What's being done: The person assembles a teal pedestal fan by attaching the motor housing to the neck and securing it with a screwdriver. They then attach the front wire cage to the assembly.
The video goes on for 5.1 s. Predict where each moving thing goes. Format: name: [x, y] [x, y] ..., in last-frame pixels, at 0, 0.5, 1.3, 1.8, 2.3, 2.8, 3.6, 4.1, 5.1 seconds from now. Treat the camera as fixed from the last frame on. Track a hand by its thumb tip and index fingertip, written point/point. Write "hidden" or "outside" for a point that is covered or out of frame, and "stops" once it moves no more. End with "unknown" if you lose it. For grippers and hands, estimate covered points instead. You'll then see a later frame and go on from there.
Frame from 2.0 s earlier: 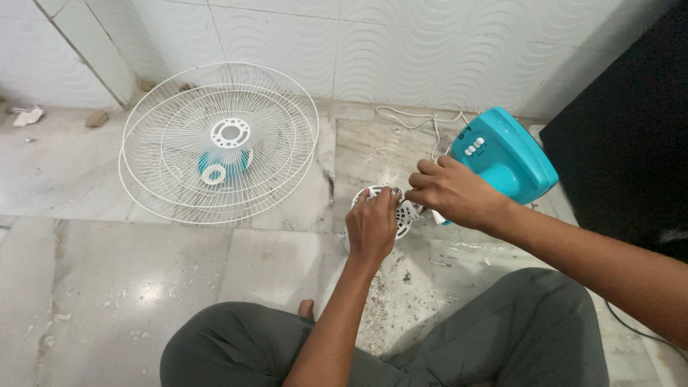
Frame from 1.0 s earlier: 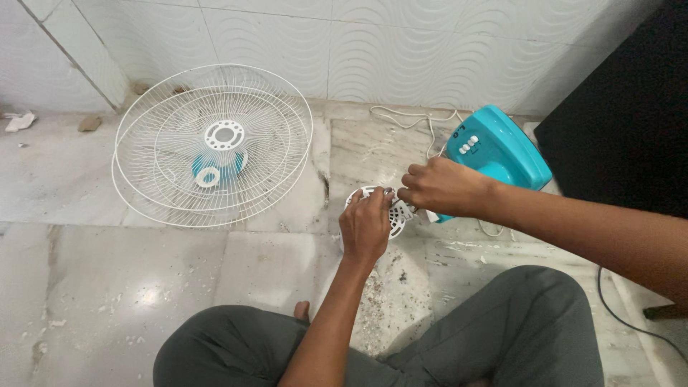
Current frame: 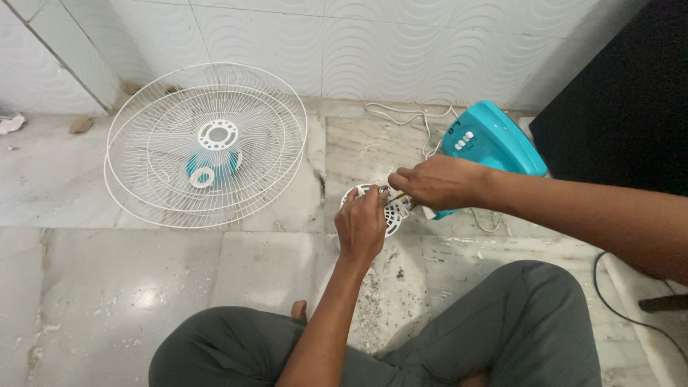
teal fan body with white motor housing: [487, 160] [483, 152] [484, 152] [484, 148] [484, 155] [478, 147] [478, 136] [476, 154] [474, 148]
right hand: [412, 199]/[408, 183] [401, 199]/[414, 185] [402, 208]/[401, 188] [400, 199]/[413, 189] [415, 202]/[404, 186] [405, 195]/[408, 190] [407, 184]/[409, 176] [399, 195]/[420, 205] [408, 193]/[396, 186]

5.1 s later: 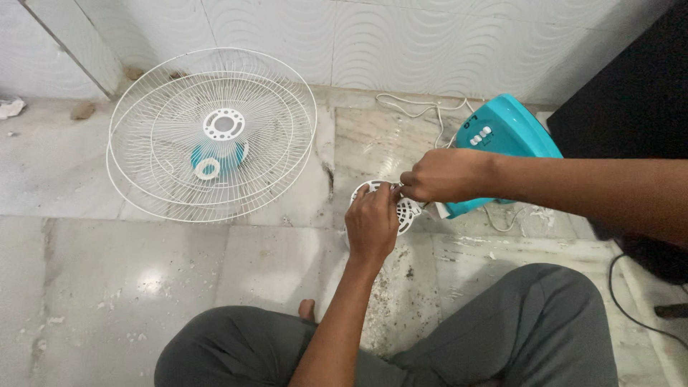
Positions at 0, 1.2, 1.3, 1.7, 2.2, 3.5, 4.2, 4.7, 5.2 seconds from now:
teal fan body with white motor housing: [497, 145] [500, 144] [499, 143] [492, 162] [502, 155] [501, 136] [499, 142] [502, 163] [505, 164]
left hand: [392, 191]/[392, 196] [366, 193]/[351, 176] [367, 190]/[367, 183] stops
right hand: [422, 190]/[410, 183] [429, 190]/[427, 184] [427, 187]/[427, 181] [416, 205]/[434, 199] [416, 209]/[433, 207] [416, 200]/[426, 197] [427, 194]/[427, 187] [413, 201]/[422, 194] [416, 207]/[422, 196]

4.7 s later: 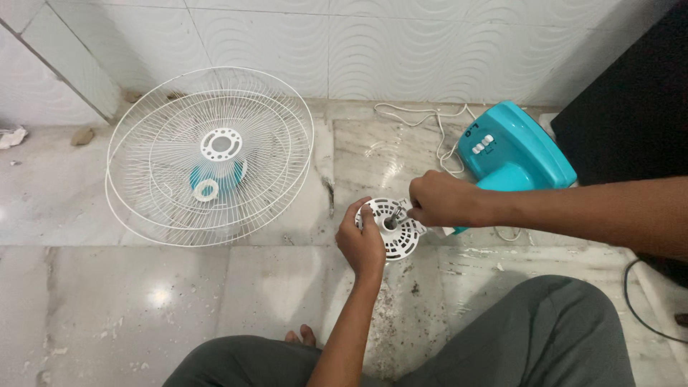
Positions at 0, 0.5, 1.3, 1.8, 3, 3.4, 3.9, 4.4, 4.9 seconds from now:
teal fan body with white motor housing: [502, 177] [506, 178] [505, 177] [512, 167] [514, 174] [515, 170] [526, 165] [522, 164] [530, 153]
yellow-handled screwdriver: [406, 217] [413, 215] [443, 190] [473, 180] [586, 218] [653, 197] [506, 175] [473, 174] [485, 168]
small metal screw: hidden hidden hidden hidden hidden [613, 184] [473, 158] [449, 155] [462, 147]
left hand: [365, 208]/[368, 200] [367, 207]/[370, 200] [374, 171]/[378, 164] [376, 165]/[379, 160] [377, 165]/[378, 160] [378, 164]/[380, 159] [376, 163]/[379, 158] [383, 162]/[386, 155] [408, 156]/[405, 153]
right hand: [412, 218]/[422, 210] [416, 225]/[422, 213] [435, 188]/[442, 188] [453, 171]/[460, 184] [556, 226]/[564, 229] [612, 195]/[617, 191] [478, 164]/[480, 158] [451, 158]/[454, 153] [463, 151]/[467, 147]

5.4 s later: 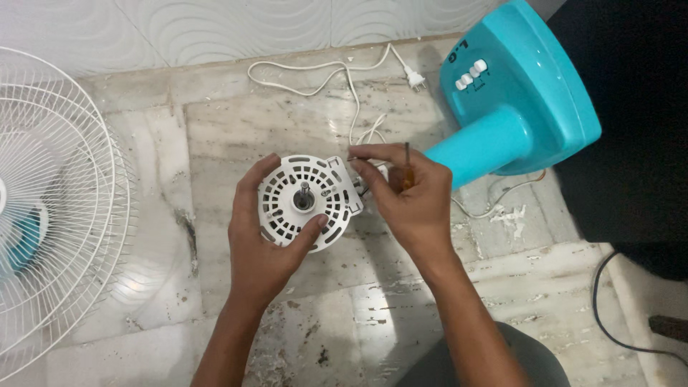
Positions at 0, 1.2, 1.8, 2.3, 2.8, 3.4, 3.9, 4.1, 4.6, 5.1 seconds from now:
teal fan body with white motor housing: [473, 151] [467, 154] [470, 154] [471, 155] [473, 165] [468, 179] [415, 183] [364, 176] [264, 174] [243, 202]
yellow-handled screwdriver: [409, 175] [362, 197] [365, 195] [362, 190] [353, 190] [371, 211] [405, 240] [383, 244] [369, 216] [395, 306]
small metal screw: [350, 157] [309, 188] [309, 188] [309, 190] [315, 181] hidden hidden hidden hidden [348, 304]
left hand: [324, 219]/[275, 160] [338, 226]/[286, 166] [342, 228]/[288, 166] [339, 225]/[290, 167] [349, 262]/[295, 155] [343, 272]/[287, 192] [354, 319]/[255, 270] [352, 326]/[239, 309] [357, 377]/[258, 336] [320, 342]/[298, 296]
right hand: [359, 166]/[358, 151] [325, 193]/[315, 181] [327, 194]/[315, 183] [325, 194]/[316, 183] [322, 181]/[322, 170] [357, 195]/[354, 178] [394, 226]/[410, 210] [364, 230]/[377, 200] [340, 213]/[337, 211] [354, 309]/[359, 293]

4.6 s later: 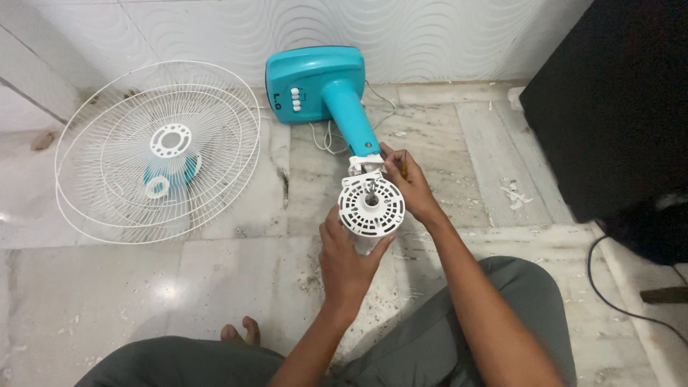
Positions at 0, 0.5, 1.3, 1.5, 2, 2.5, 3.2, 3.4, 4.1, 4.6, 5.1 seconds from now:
teal fan body with white motor housing: [353, 120] [349, 117] [347, 110] [345, 109] [342, 109] [340, 111] [338, 110] [338, 108] [339, 112] stops
yellow-handled screwdriver: [404, 167] [418, 205] [412, 215] [413, 216] [407, 218] [412, 214] [405, 211] [416, 204] [420, 210] [411, 204] [407, 196]
small metal screw: hidden [390, 204] [380, 216] [379, 215] hidden hidden hidden hidden hidden hidden hidden
left hand: [393, 237]/[339, 203] [376, 201]/[365, 181] [383, 191]/[376, 189] [382, 189]/[377, 188] [383, 186]/[379, 190] [381, 191]/[380, 193] [382, 190]/[376, 195] [381, 190]/[372, 194] [384, 231]/[376, 171] stops
right hand: [387, 162]/[385, 164] [393, 206]/[397, 199] [389, 218]/[385, 209] [389, 218]/[386, 208] [387, 222]/[380, 212] [388, 221]/[381, 212] [386, 222]/[383, 211] [397, 216]/[396, 205] [412, 221]/[414, 205] [408, 211]/[409, 200] [408, 205]/[405, 195]

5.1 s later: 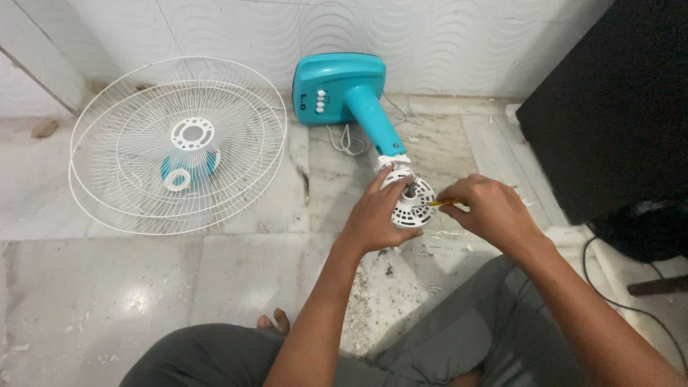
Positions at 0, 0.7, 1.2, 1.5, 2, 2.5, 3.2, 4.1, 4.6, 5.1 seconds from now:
yellow-handled screwdriver: [444, 202] [427, 198] [423, 198] [415, 200] [420, 199] stops
right hand: [445, 210]/[441, 201] [446, 199]/[432, 194] [439, 195]/[447, 194] [440, 193]/[419, 188] [431, 198]/[446, 188] [435, 191]/[432, 181] [433, 189]/[427, 181] [444, 195]/[440, 184] [441, 196]/[421, 188] [434, 198]/[438, 187]

